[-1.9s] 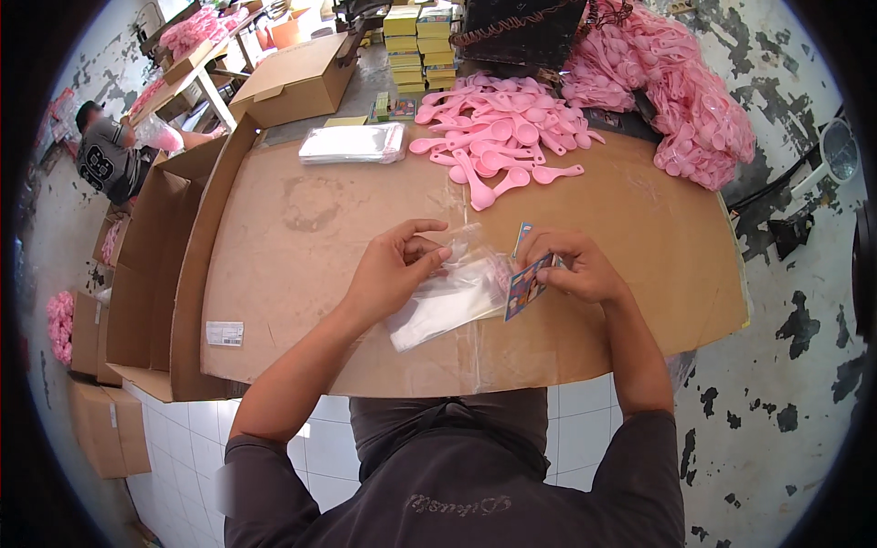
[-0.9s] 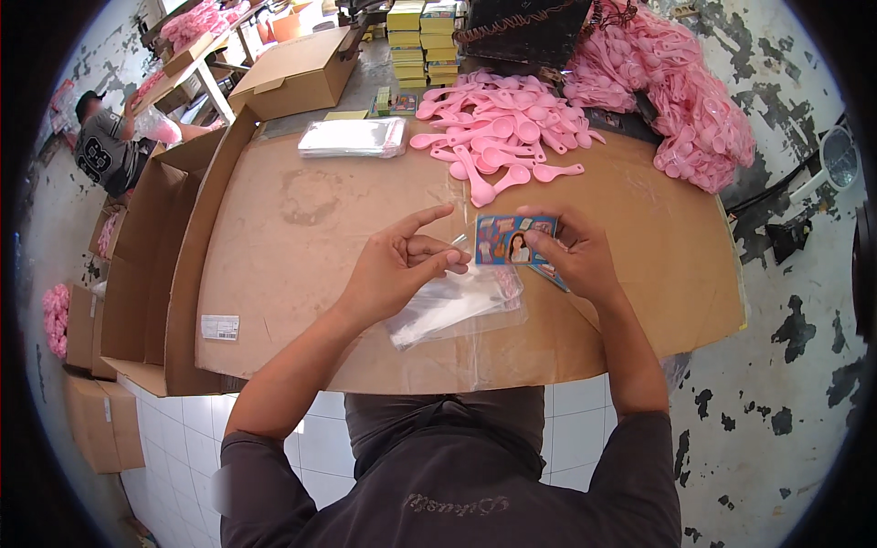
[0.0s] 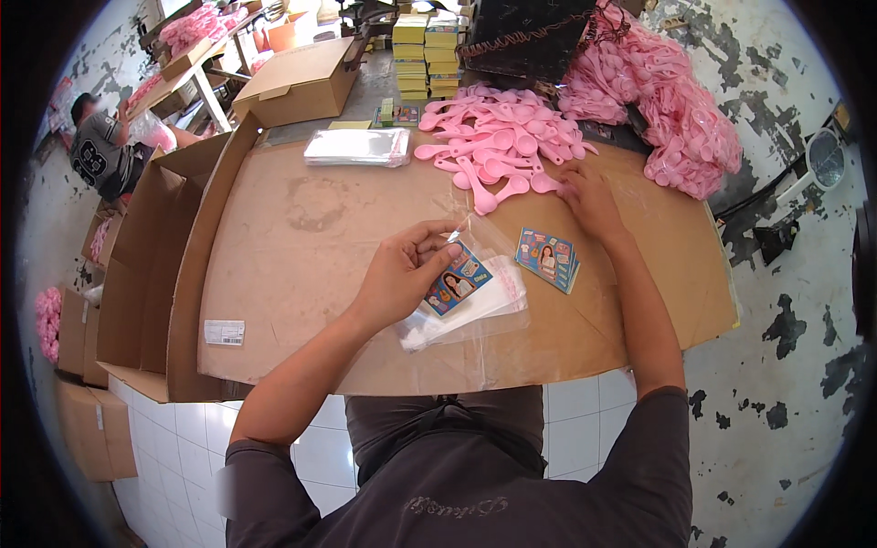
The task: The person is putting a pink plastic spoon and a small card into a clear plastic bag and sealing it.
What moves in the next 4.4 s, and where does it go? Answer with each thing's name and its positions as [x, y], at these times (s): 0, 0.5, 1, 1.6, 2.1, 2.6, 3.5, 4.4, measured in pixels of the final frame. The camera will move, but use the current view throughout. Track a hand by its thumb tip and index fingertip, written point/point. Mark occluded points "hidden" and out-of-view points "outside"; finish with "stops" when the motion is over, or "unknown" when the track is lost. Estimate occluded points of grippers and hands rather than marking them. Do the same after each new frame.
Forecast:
blue printed card with green back: [455, 279] [455, 280] [453, 291] [445, 323] [478, 214] [472, 296] [461, 274] [473, 274]
clear plastic bag: [451, 284] [452, 284] [453, 292] [450, 306] [478, 214] [472, 285] [461, 270] [473, 276]
pink plastic spoon: [554, 184] [526, 229] [510, 253] [447, 306] [474, 221] [467, 260] [455, 314] [471, 308]
left hand: [459, 250]/[464, 225] [460, 253]/[463, 226] [466, 263]/[471, 243] [466, 266]/[481, 243] [477, 247]/[474, 190] [472, 250]/[472, 218] [448, 233]/[453, 212] [441, 246]/[453, 233]
right hand: [562, 188]/[559, 168] [533, 231]/[521, 221] [516, 249]/[506, 238] [493, 258]/[472, 240] [510, 202]/[505, 192] [485, 228]/[485, 215] [527, 228]/[522, 206] [498, 239]/[489, 236]

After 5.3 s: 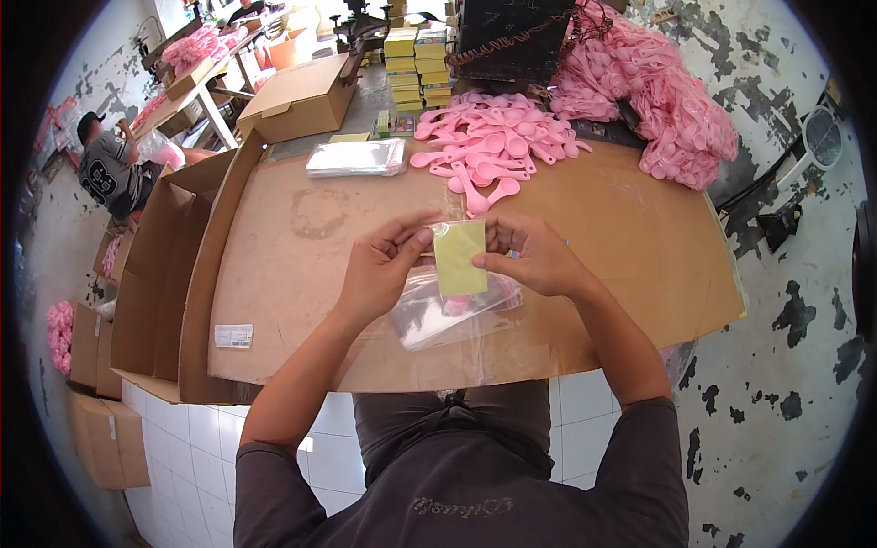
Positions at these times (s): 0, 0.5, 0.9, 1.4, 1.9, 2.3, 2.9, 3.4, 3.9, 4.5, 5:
clear plastic bag: [460, 266] [168, 234] hidden hidden hidden hidden hidden hidden hidden hidden hidden
pink plastic spoon: [458, 301] [168, 234] hidden hidden hidden hidden hidden hidden hidden hidden hidden
blue printed card with green back: [537, 255] [539, 253] [544, 235] [516, 248] [520, 228] [484, 265] [443, 270] [441, 266] [451, 284] [475, 270] [472, 282]
clear plastic bag: hidden [452, 299] [462, 299] [453, 266] [453, 276] [463, 292] [450, 276] [447, 269] [452, 290] [480, 263] [480, 275]
pink plastic spoon: [470, 190] [470, 190] [470, 190] [470, 190] [470, 190] [470, 190] [470, 190] [480, 172] [475, 223] [474, 290] [469, 310]
left hand: [430, 234]/[438, 212] [232, 245]/[264, 216] [464, 295]/[463, 275] [450, 261]/[453, 233] [463, 262]/[460, 239] [472, 275]/[476, 245] [447, 242]/[449, 223] [445, 241]/[445, 224] [455, 253]/[460, 240] [450, 243]/[456, 212] [470, 245]/[479, 219]
right hand: [478, 257]/[469, 236] [549, 251]/[548, 224] [544, 248]/[550, 228] [526, 254]/[525, 225] [534, 235]/[535, 205] [496, 261]/[485, 235] [461, 221]/[458, 218] [486, 188]/[482, 164] [483, 222]/[486, 174] [498, 227]/[493, 215] [489, 216]/[486, 203]

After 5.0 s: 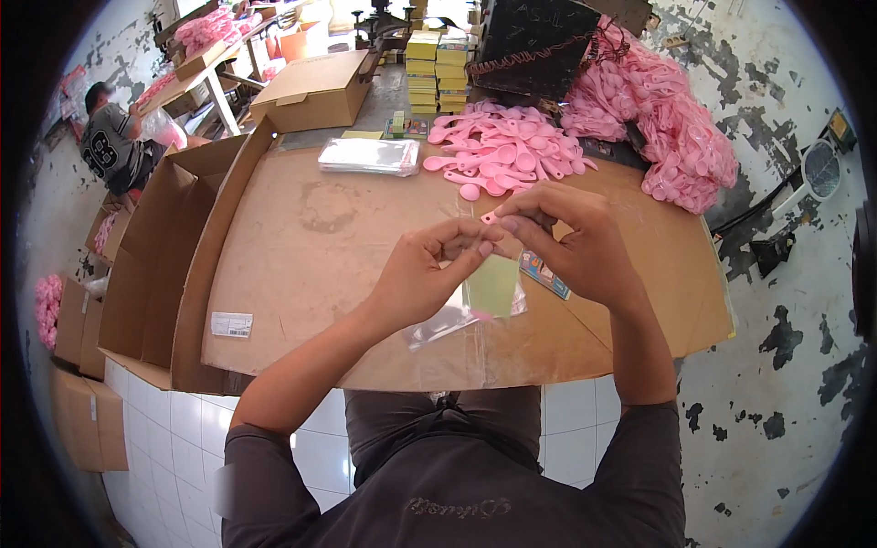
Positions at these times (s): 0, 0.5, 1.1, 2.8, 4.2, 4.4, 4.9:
blue printed card with green back: [492, 286] [480, 296] [461, 271] [472, 284] hidden hidden hidden
clear plastic bag: [492, 281] [479, 295] [462, 264] [472, 285] hidden hidden hidden
pink plastic spoon: [482, 314] [454, 325] [459, 300] [471, 316] hidden hidden hidden
blue printed card with green back: [545, 277] [545, 277] [545, 277] [545, 277] [548, 257] [546, 251] [542, 248]
left hand: [487, 252]/[496, 227] [484, 260]/[487, 235] [448, 223]/[455, 214] [450, 259]/[454, 249] [465, 287]/[461, 265] [461, 283]/[456, 272] [465, 275]/[466, 248]
right hand: [511, 225]/[509, 212] [497, 237]/[501, 223] [647, 202]/[651, 190] [490, 257]/[484, 251] [553, 253]/[553, 239] [554, 247]/[551, 235] [526, 285]/[520, 279]

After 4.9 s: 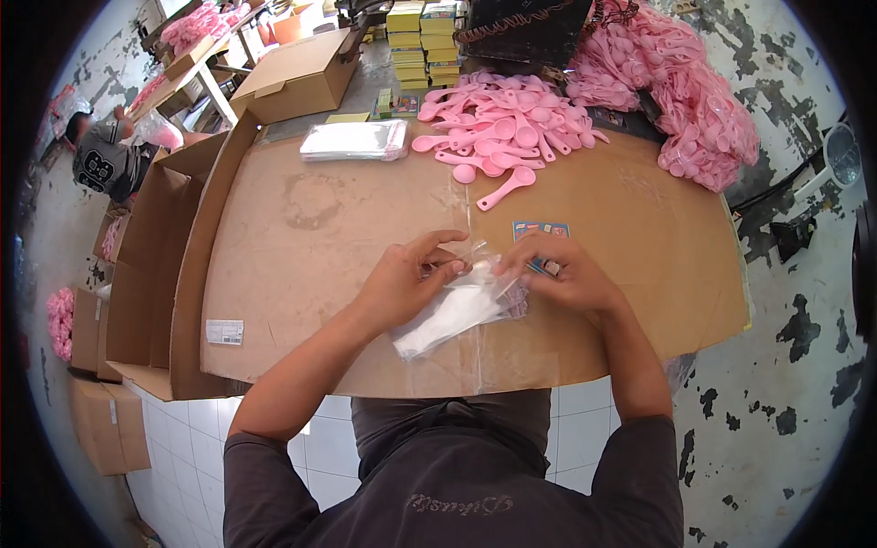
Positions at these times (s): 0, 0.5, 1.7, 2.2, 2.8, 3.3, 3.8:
blue printed card with green back: [541, 242] [522, 237] [430, 282] [433, 281] [435, 305] [479, 288] [454, 313]
clear plastic bag: [454, 289] [452, 281] [429, 287] [433, 280] [440, 290] [472, 285] [454, 306]
pink plastic spoon: [507, 188] [507, 188] [507, 188] [507, 209] [446, 280] [478, 264] [462, 334]
left hand: [459, 269]/[460, 238] [453, 257]/[449, 211] [454, 251]/[450, 213] [454, 246]/[453, 215] [448, 243]/[456, 232] [448, 253]/[454, 209] [460, 246]/[467, 217]
right hand: [527, 279]/[520, 272] [533, 230]/[530, 216] [497, 224]/[483, 207] [502, 185]/[495, 155] [492, 227]/[481, 207] [498, 225]/[499, 212] [489, 220]/[497, 206]

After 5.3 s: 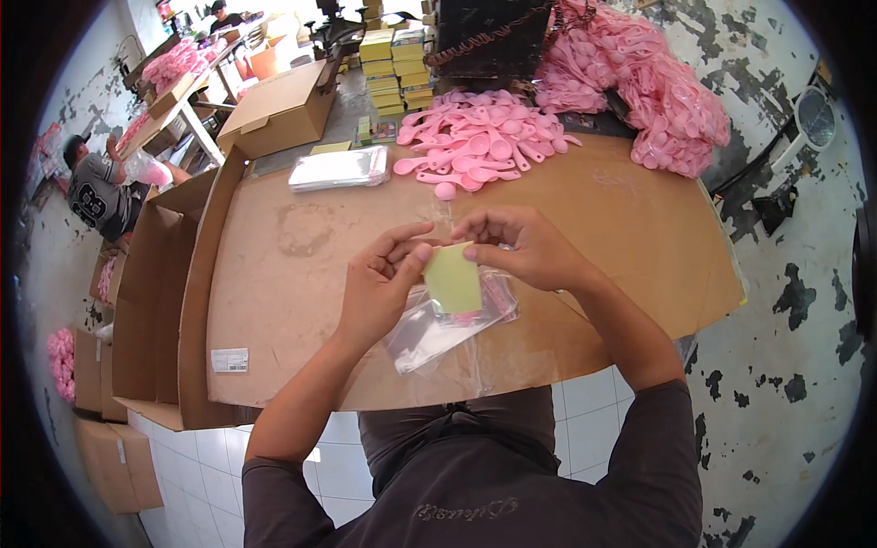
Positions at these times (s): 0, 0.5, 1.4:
left hand: [428, 250]/[430, 228] [429, 261]/[438, 246] [426, 252]/[432, 232]

